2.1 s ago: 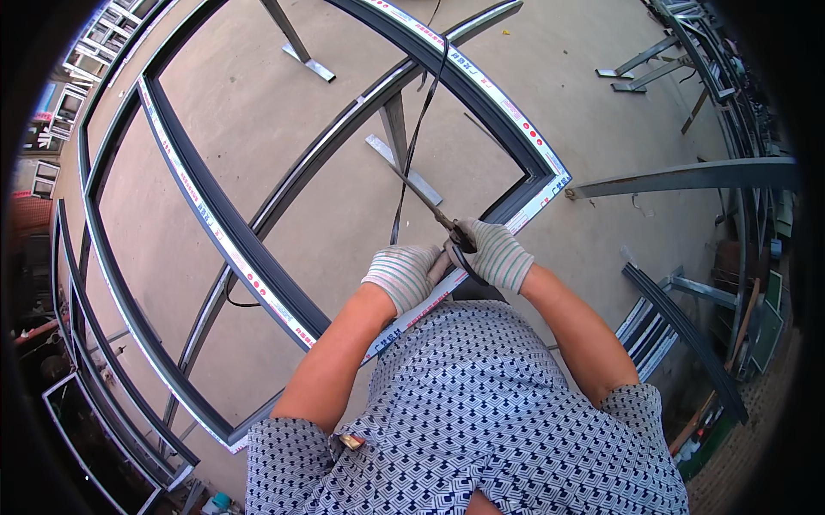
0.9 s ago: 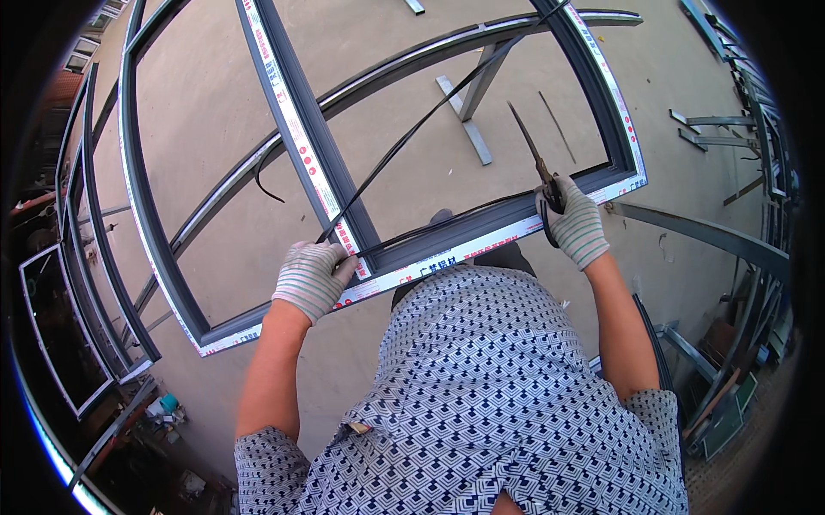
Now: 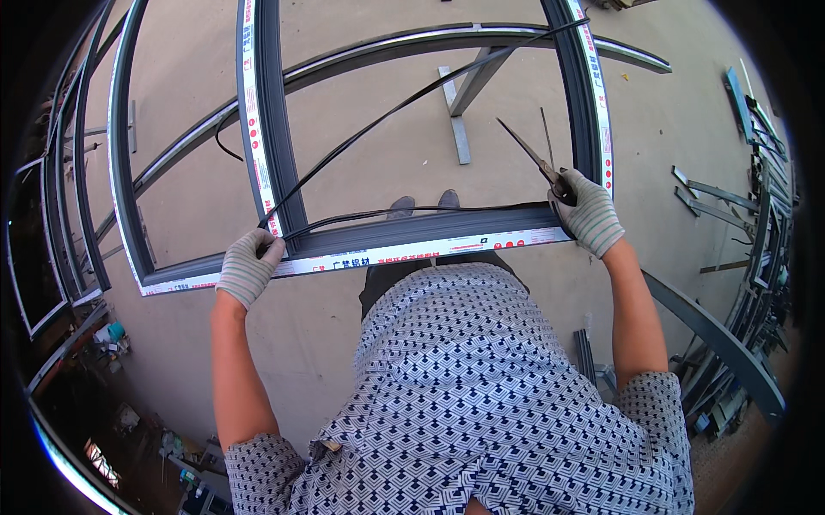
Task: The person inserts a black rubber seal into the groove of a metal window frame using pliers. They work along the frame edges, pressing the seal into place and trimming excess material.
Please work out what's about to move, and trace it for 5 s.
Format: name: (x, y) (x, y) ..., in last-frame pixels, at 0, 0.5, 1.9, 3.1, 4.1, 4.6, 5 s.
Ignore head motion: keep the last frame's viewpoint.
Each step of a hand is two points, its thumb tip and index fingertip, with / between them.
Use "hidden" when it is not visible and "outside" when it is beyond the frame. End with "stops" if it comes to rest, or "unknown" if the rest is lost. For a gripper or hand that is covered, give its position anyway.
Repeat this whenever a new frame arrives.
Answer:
large metal scissors with black loop handles: (548, 173) (478, 214) (446, 228) (460, 193) (306, 122) (298, 133) (297, 116)
black rubber seal strip: (419, 210) (373, 225) (483, 159) (583, 217) (508, 188) (527, 206) (471, 208)
left hand: (282, 242)/(277, 248) (281, 238)/(273, 243) (387, 176)/(388, 187) (472, 194)/(462, 191) (299, 101)/(306, 112) (293, 111)/(294, 121) (295, 98)/(307, 117)
right hand: (555, 193)/(562, 186) (493, 229)/(504, 220) (442, 243)/(462, 272) (480, 233)/(494, 212) (558, 238)/(553, 236) (540, 245)/(531, 238) (499, 228)/(488, 215)

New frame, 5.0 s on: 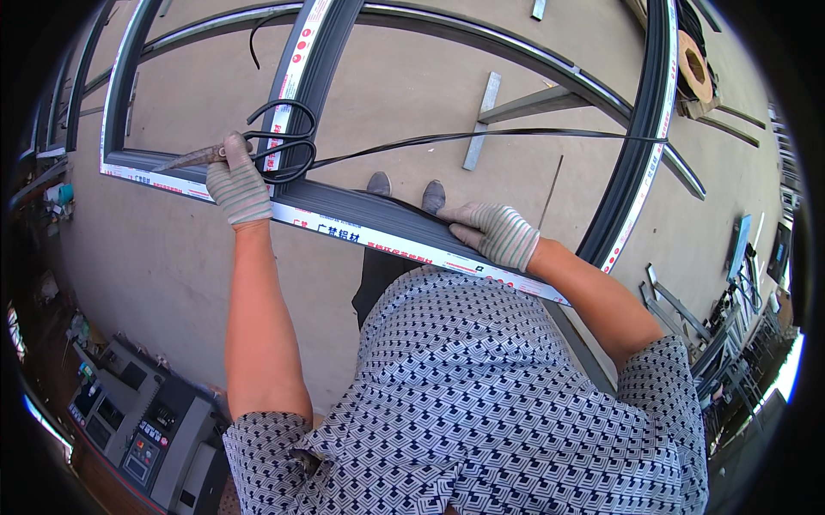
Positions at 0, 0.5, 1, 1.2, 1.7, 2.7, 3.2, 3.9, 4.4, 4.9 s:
large metal scissors with black loop handles: (239, 149) (238, 136) (244, 128) (252, 125) (262, 117) (282, 103) (296, 97) (307, 94) stops
black rubber seal strip: (425, 212) (343, 184) (354, 180) (354, 183) (352, 192) (358, 169) (370, 154) (379, 156) stops
left hand: (231, 133)/(249, 148) (232, 117)/(247, 134) (241, 110)/(254, 131) (252, 109)/(262, 127) (263, 101)/(273, 124) (283, 86)/(292, 112) (300, 79)/(304, 108) (312, 78)/(314, 107) stops
right hand: (457, 229)/(446, 216) (366, 199)/(366, 188) (364, 191)/(370, 186) (366, 193)/(369, 189) (366, 197)/(372, 196) (368, 169)/(383, 169) (348, 159)/(364, 157) (360, 158)/(370, 158) (354, 161)/(376, 155) (355, 159)/(367, 158)

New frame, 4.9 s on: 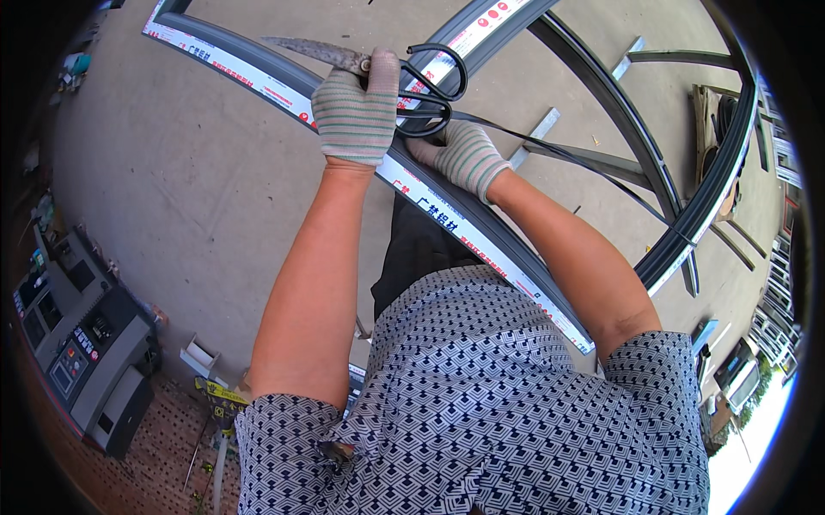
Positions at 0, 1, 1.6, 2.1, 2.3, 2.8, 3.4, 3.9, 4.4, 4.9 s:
large metal scissors with black loop handles: (378, 68) (382, 70) (367, 66) (353, 65) (349, 78) (338, 77) (329, 90) (317, 86) (306, 98) (310, 90)
black rubber seal strip: (434, 140) (455, 174) (525, 218) (425, 156) (427, 169) (438, 174) (443, 186) (452, 187) (452, 193) (474, 193)
left hand: (390, 52)/(384, 82) (394, 56)/(389, 83) (379, 48)/(377, 78) (366, 49)/(363, 80) (360, 62)/(360, 88) (351, 60)/(351, 89) (339, 68)/(339, 95) (326, 65)/(331, 92) (315, 75)/(322, 101) (318, 65)/(324, 92)
right hand: (412, 143)/(420, 145) (411, 146)/(422, 146) (426, 156)/(434, 155) (434, 166)/(438, 166) (436, 175)/(440, 174) (449, 183)/(451, 180) (453, 193)/(458, 193) (466, 194)/(469, 197) (467, 203)/(471, 205) (490, 202)/(488, 201)

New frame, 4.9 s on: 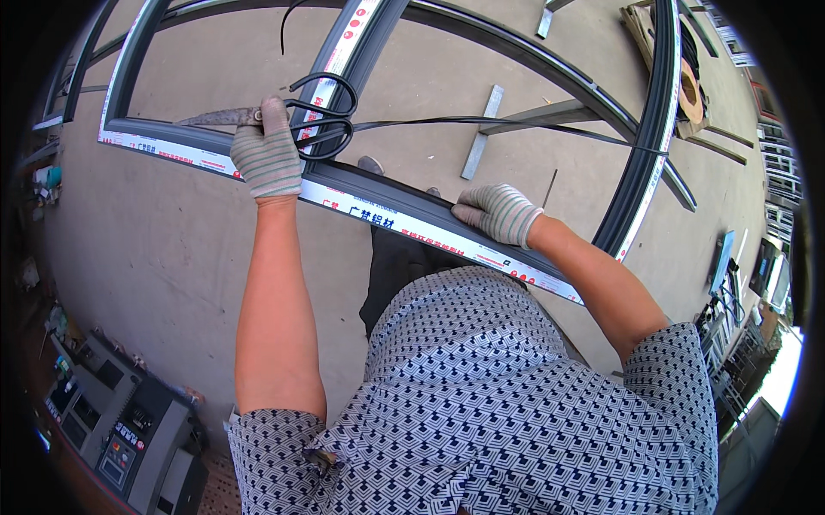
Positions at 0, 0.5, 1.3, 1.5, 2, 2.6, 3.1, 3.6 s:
black rubber seal strip: (441, 201) (455, 198) (471, 201) (477, 203) (485, 208) (494, 206) (494, 208) (482, 207)
right hand: (457, 209)/(457, 208) (474, 209)/(478, 208) (499, 213)/(500, 215) (507, 216)/(507, 216) (521, 222)/(521, 224) (543, 227)/(543, 228) (558, 233)/(558, 234) (568, 244)/(566, 244)

